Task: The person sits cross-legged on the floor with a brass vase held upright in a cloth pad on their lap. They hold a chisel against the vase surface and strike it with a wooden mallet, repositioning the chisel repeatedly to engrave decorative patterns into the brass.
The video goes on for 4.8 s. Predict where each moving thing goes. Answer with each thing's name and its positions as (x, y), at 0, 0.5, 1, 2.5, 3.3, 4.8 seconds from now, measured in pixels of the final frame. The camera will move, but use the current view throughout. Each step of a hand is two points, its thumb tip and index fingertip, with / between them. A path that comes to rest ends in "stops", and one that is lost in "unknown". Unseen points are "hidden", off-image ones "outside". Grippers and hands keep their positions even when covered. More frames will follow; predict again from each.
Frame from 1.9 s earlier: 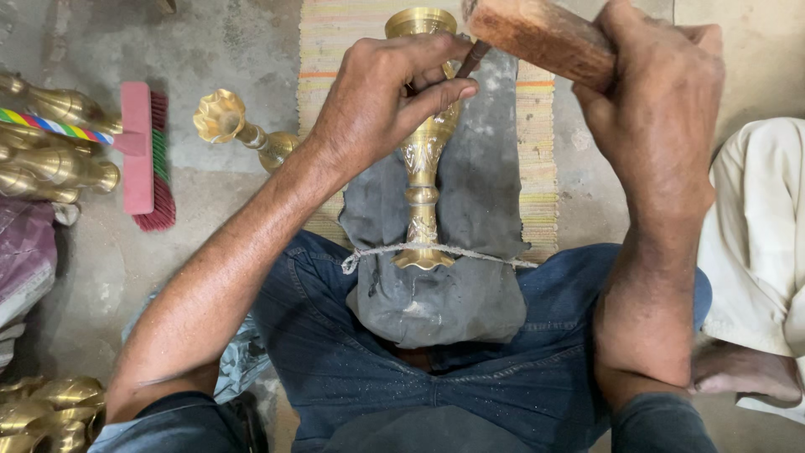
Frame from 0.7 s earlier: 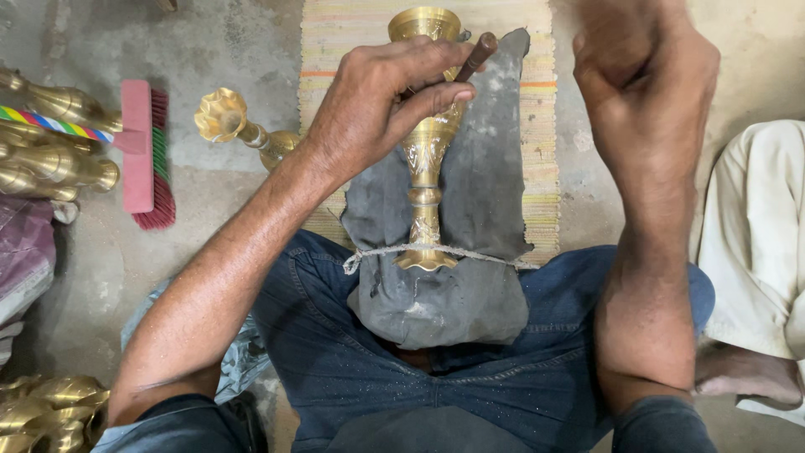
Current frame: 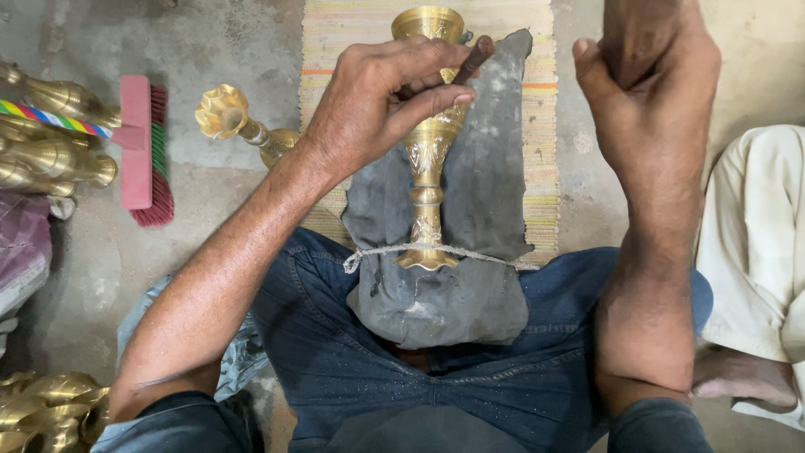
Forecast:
dark metal chisel: (469, 67) (463, 69) (477, 55) (475, 51) (466, 61) (457, 62)
wooden mallet: (639, 35) (553, 45) (662, 6) outside (589, 8) (568, 6)
left hand: (460, 102)/(460, 60) (463, 98)/(458, 64) (477, 88)/(476, 38) (478, 80)/(481, 33) (473, 83)/(477, 50) (463, 84)/(461, 53)
right hand: (583, 59)/(619, 55) (591, 74)/(612, 47) (624, 38)/(657, 19) (664, 40)/(676, 8) (653, 38)/(667, 18) (640, 8)/(666, 17)

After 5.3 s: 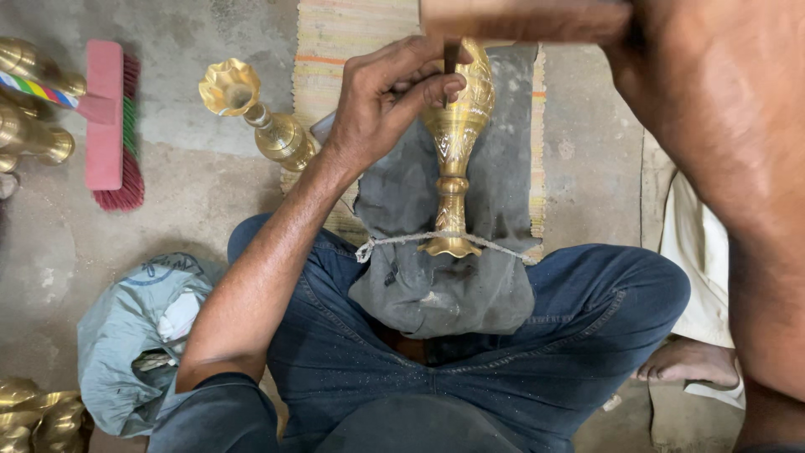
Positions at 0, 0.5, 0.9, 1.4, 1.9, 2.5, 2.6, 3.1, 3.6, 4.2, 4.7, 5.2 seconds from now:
dark metal chisel: (450, 64) (445, 64) (445, 65) (437, 69) (435, 67) (431, 76) (430, 72) (424, 75) (427, 85) (300, 121) (453, 63) (470, 75)
wooden mallet: (553, 20) (583, 19) (553, 23) (583, 17) (551, 8) (519, 32) (555, 12) (550, 19) (489, 34) (490, 62) (517, 46) (559, 38)
engraved brass vase: (454, 136) (454, 136) (454, 136) (454, 136) (454, 136) (454, 136) (454, 136) (454, 136) (454, 136) (441, 132) (432, 142) (432, 142)
left hand: (455, 85)/(460, 48) (447, 84)/(453, 50) (456, 82)/(460, 52) (444, 86)/(449, 49) (443, 86)/(447, 54) (442, 91)/(443, 55) (439, 89)/(437, 50) (431, 87)/(431, 48) (437, 92)/(434, 69) (313, 124)/(308, 107) (451, 94)/(448, 49) (464, 106)/(469, 64)
right hand: (622, 40)/(642, 46) (612, 52)/(630, 29) (609, 38)/(639, 48) (601, 42)/(625, 31) (618, 19)/(629, 19) (583, 30)/(609, 28) (579, 23)/(604, 16) (578, 44)/(597, 35) (540, 73)/outside (450, 118)/(475, 1) (481, 82)/(518, 38) (568, 65)/(588, 25)

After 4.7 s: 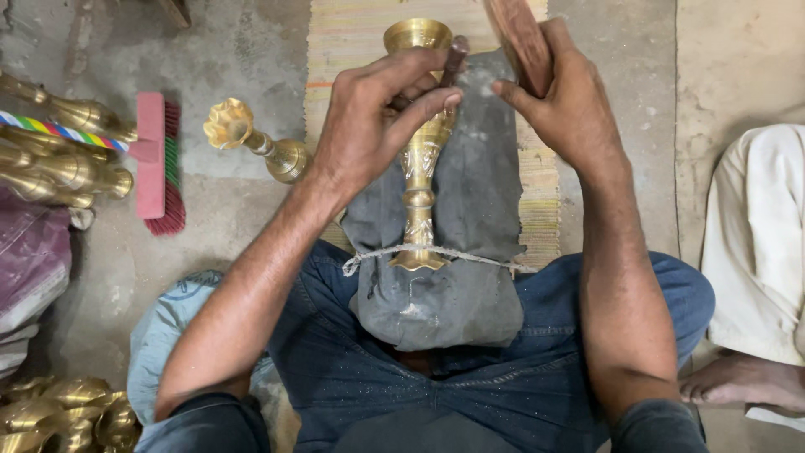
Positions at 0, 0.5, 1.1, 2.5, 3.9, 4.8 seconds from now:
dark metal chisel: (450, 72) (467, 82) (473, 82) (465, 74) (459, 77) (477, 62)
wooden mallet: (526, 44) (564, 31) (575, 35) (567, 53) (549, 51) outside
left hand: (451, 102)/(443, 59) (464, 113)/(465, 70) (466, 118)/(468, 78) (458, 111)/(456, 68) (457, 106)/(454, 69) (480, 91)/(474, 46)
right hand: (491, 85)/(526, 35) (578, 57)/(592, 14) (582, 54)/(590, 44) (571, 66)/(593, 68) (585, 73)/(604, 54) (637, 31)/(647, 5)

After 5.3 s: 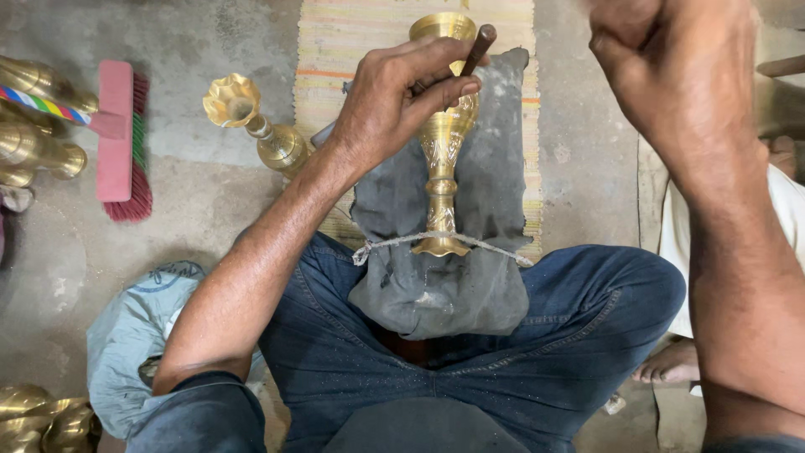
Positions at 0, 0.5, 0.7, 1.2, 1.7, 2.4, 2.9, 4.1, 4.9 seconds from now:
dark metal chisel: (472, 60) (466, 62) (463, 62) (456, 72) (450, 72) (446, 72) (445, 68) (438, 76) (433, 82)
wooden mallet: (623, 18) (610, 24) (616, 23) (561, 32) (550, 29) (542, 19) (588, 5) (575, 6) (508, 25)
left hand: (474, 89)/(477, 46) (463, 93)/(469, 52) (467, 93)/(466, 53) (462, 93)/(460, 59) (455, 95)/(455, 65) (453, 92)/(451, 52) (457, 91)/(457, 58) (453, 92)/(451, 61) (446, 95)/(445, 64)
right hand: (621, 51)/(633, 46) (611, 65)/(634, 29) (613, 59)/(635, 36) (617, 55)/(627, 41) (630, 61)/(632, 45) (588, 38)/(618, 39) (591, 27)/(606, 24) (573, 23)/(597, 29) (571, 28)/(599, 36)

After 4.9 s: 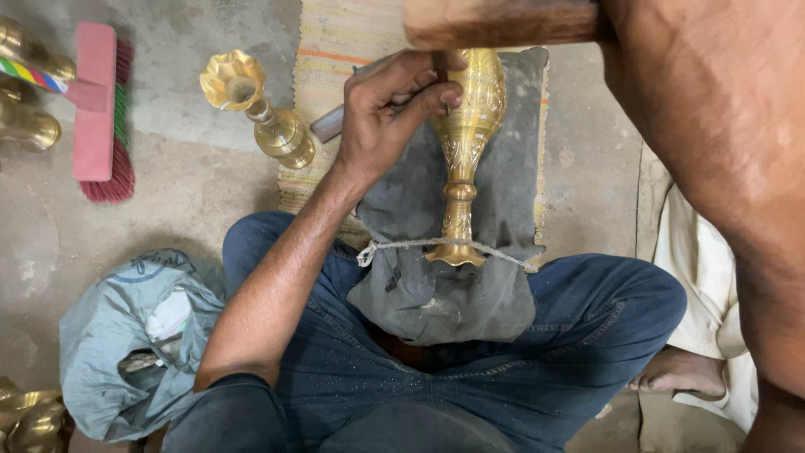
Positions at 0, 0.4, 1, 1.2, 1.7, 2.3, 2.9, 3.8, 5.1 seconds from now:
dark metal chisel: (443, 74) (439, 73) (433, 74) (434, 82) (427, 82) (477, 84) (474, 87) stops
wooden mallet: (528, 21) (543, 21) (510, 20) (508, 31) (516, 32) (566, 79) (565, 77) (575, 68) (566, 53)
left hand: (455, 90)/(456, 56) (449, 92)/(453, 59) (443, 88)/(441, 38) (453, 90)/(453, 49) (440, 93)/(439, 68) (472, 114)/(477, 71) (475, 111)/(480, 77) (474, 111)/(473, 69) (473, 108)/(476, 79)
right hand: (594, 31)/(622, 42) (574, 50)/(594, 31) (583, 39)/(597, 30) (577, 54)/(592, 47) (578, 52)/(602, 22) (566, 119)/(597, 76) (591, 114)/(620, 92) (609, 114)/(634, 88) (637, 93)/(644, 57)

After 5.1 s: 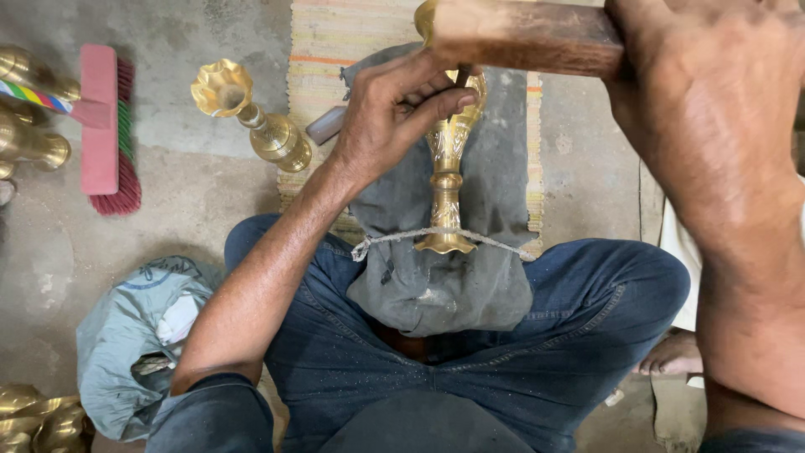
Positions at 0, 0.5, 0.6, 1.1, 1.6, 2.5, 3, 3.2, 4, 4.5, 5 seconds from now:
dark metal chisel: (460, 81) (463, 75) (461, 81) (459, 78) (449, 79) (441, 89) (435, 87) (434, 87) (354, 107) (458, 95) (448, 96)
wooden mallet: (553, 38) (601, 24) (551, 34) (557, 27) (592, 20) (507, 37) (499, 32) (486, 31) (497, 54) (494, 42) (556, 44)
engraved brass vase: (448, 136) (448, 136) (448, 136) (448, 136) (448, 136) (448, 136) (448, 136) (448, 136) (441, 127) (421, 149) (421, 149)
left hand: (466, 101)/(467, 71) (464, 104)/(470, 64) (463, 110)/(468, 72) (462, 106)/(468, 62) (459, 107)/(458, 68) (454, 104)/(449, 69) (447, 98)/(446, 68) (446, 104)/(443, 71) (370, 115)/(361, 91) (457, 126)/(459, 82) (442, 128)/(444, 84)
right hand: (628, 72)/(632, 35) (626, 73)/(642, 32) (633, 66)/(639, 27) (616, 65)/(638, 29) (596, 55)/(617, 45) (587, 42)/(610, 32) (565, 38)/(600, 27) (565, 35)/(593, 18) (462, 111)/outside (462, 72)/(496, 33) (514, 45)/(529, 33)

